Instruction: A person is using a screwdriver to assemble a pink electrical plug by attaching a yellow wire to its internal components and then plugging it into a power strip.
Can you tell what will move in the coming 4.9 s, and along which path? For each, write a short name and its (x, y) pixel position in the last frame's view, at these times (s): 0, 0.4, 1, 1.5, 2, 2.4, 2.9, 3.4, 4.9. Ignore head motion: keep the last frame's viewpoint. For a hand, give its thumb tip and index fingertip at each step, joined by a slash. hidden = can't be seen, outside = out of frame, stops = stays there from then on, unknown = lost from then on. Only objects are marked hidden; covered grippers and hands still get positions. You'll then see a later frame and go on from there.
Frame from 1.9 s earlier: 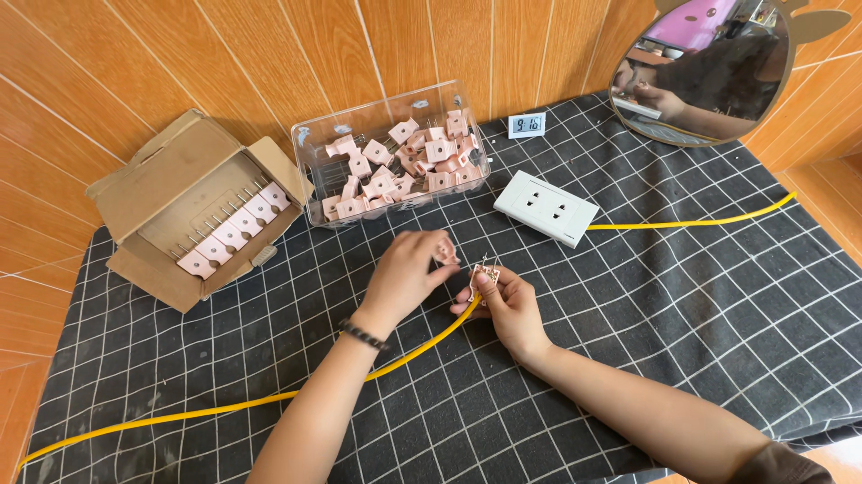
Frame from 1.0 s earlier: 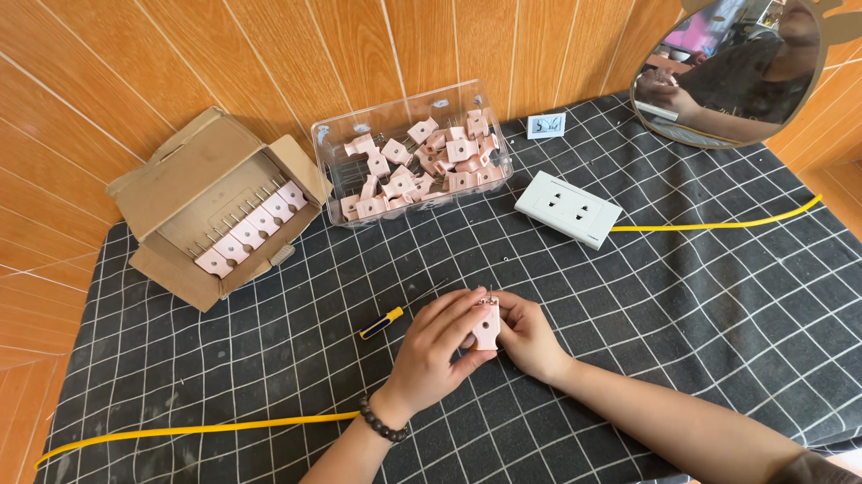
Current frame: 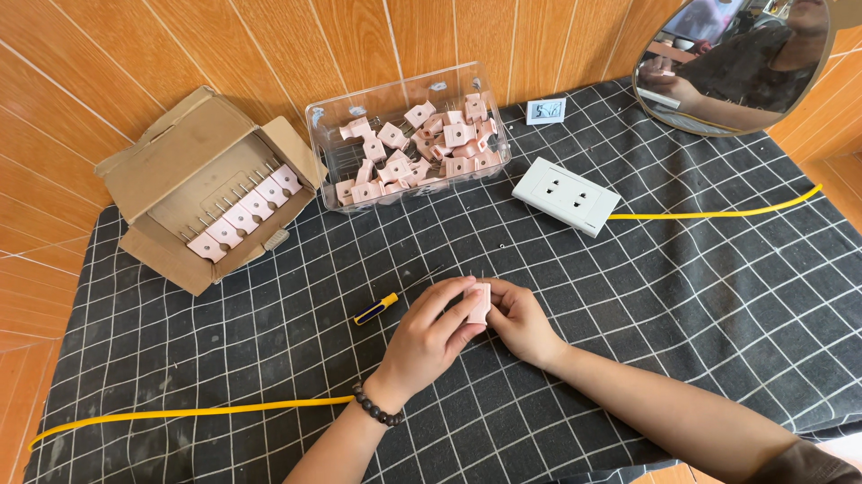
pink electrical plug: (480, 302) (474, 297) (480, 297) (449, 442) (452, 418) (455, 403) (455, 389) (484, 297) (470, 306)
yellow plug wire: (249, 407) (247, 409) (251, 411) (253, 424) (251, 425) (250, 428) (246, 428) (261, 406) (256, 410)
left hand: (484, 323)/(484, 293) (474, 318)/(478, 290) (472, 317)/(467, 273) (473, 314)/(479, 289) (467, 321)/(477, 312) (451, 316)/(458, 326) (441, 314)/(444, 327) (452, 303)/(455, 295) (473, 316)/(455, 278)
right hand: (478, 300)/(462, 279) (475, 307)/(454, 285) (463, 305)/(458, 301) (459, 429)/(428, 423) (459, 418)/(432, 402) (460, 407)/(435, 390) (450, 402)/(437, 381) (463, 309)/(460, 300) (463, 323)/(467, 260)

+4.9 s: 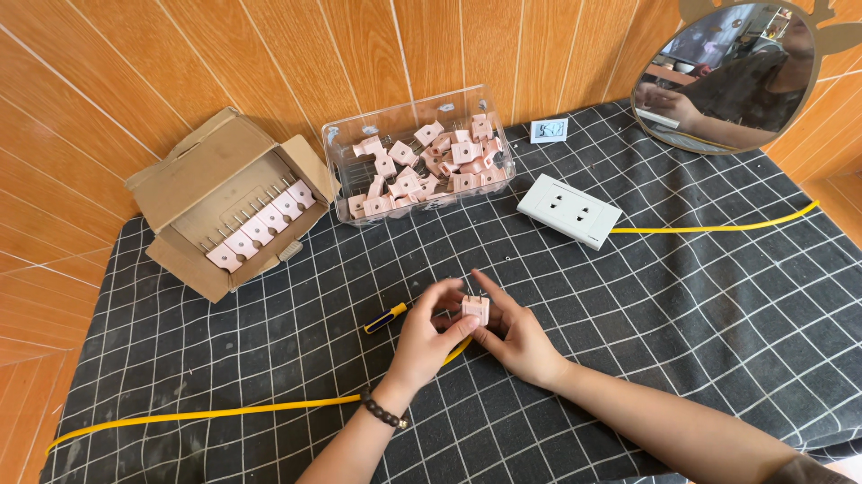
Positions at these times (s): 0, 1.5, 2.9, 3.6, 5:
pink electrical plug: (475, 311) (474, 316) (494, 287) (526, 246) (510, 260)
yellow plug wire: (269, 407) (266, 414) (271, 392) (294, 382) (288, 382)
yellow-handled screwdriver: (392, 313) (392, 313) (392, 313) (417, 282) (441, 296)
left hand: (479, 320)/(461, 284) (479, 319)/(475, 307) (436, 295)/(436, 279) (426, 294)/(419, 278) (446, 314)/(459, 304)
right hand: (469, 327)/(473, 267) (500, 285)/(506, 287) (483, 298)/(485, 293) (517, 253)/(520, 248) (505, 279)/(510, 267)

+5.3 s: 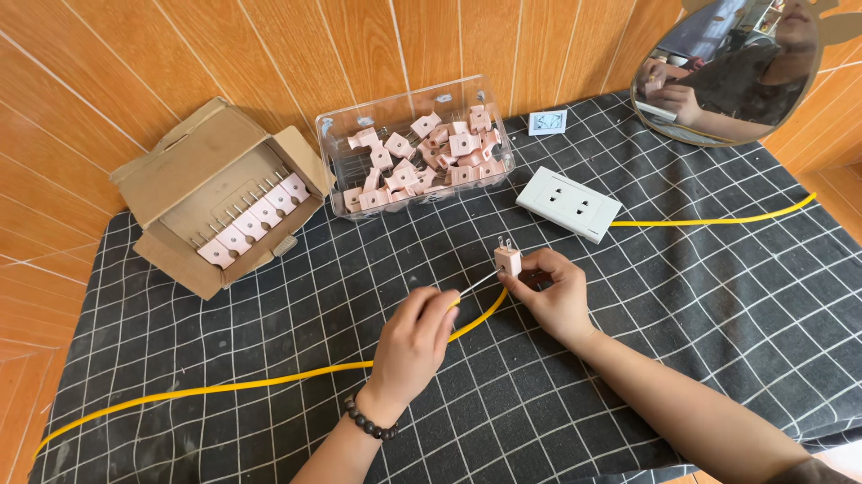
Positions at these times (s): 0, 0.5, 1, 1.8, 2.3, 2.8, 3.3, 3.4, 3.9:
left hand: (452, 311)/(456, 297) (452, 309)/(460, 299) (444, 307)/(437, 283) (444, 309)/(436, 282) (451, 310)/(452, 298) (446, 315)/(467, 312) (440, 316)/(467, 313) (458, 317)/(459, 299) (456, 318)/(460, 301)

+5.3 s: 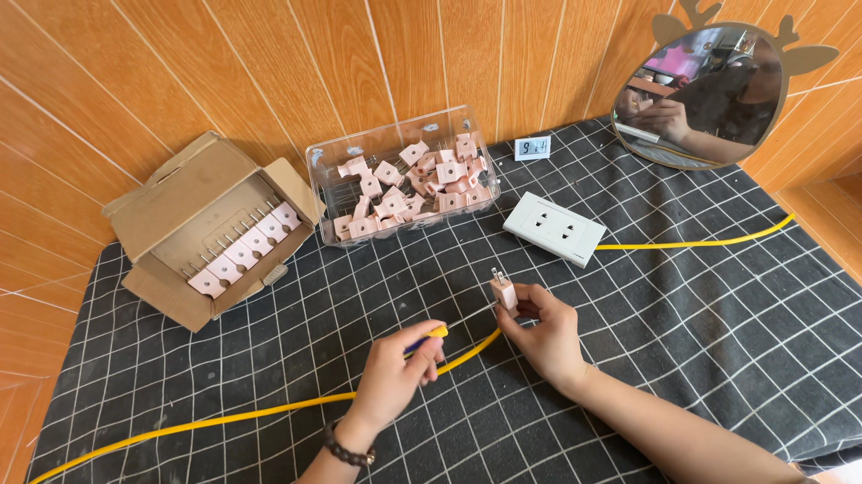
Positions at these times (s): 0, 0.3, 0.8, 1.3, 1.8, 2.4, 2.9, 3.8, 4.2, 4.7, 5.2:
pink electrical plug: (504, 293) (501, 297) (500, 294) (514, 296) (484, 353) (497, 375) (454, 338) stops
yellow plug wire: (276, 409) (281, 415) (286, 413) (297, 428) (278, 463) (272, 464) (253, 445) (250, 425) stops
yellow-handled screwdriver: (431, 336) (436, 335) (379, 314) (382, 322) stops
white power strip with yellow cord: (554, 229) (554, 229) (554, 229) (554, 229) (554, 229) (539, 248) (483, 332) (474, 334) stops
left hand: (437, 342)/(447, 322) (435, 343)/(443, 323) (385, 320)/(383, 304) (503, 388)/(510, 364) (483, 369)/(482, 352) (500, 400)/(497, 373) (459, 353)/(450, 321) (464, 369)/(448, 306) (461, 371)/(440, 303) stops
right hand: (500, 309)/(504, 295) (498, 313)/(499, 301) (502, 302)/(489, 280) (518, 289)/(497, 268) (499, 334)/(482, 330) (524, 276)/(543, 228) (477, 371)/(469, 305) (474, 372)/(470, 298) (484, 372)/(473, 290) stops

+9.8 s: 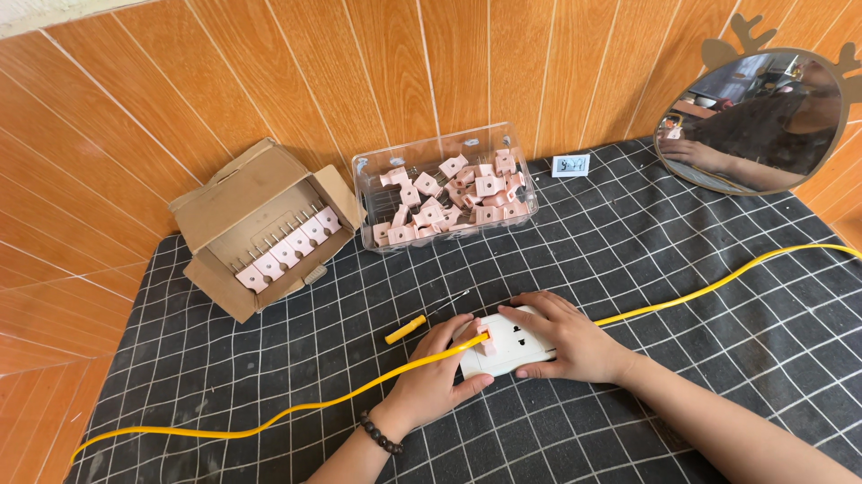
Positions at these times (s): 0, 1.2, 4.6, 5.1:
left hand: (489, 376)/(481, 322) (489, 377)/(481, 322) (515, 437)/(505, 372) (487, 412)/(480, 341)

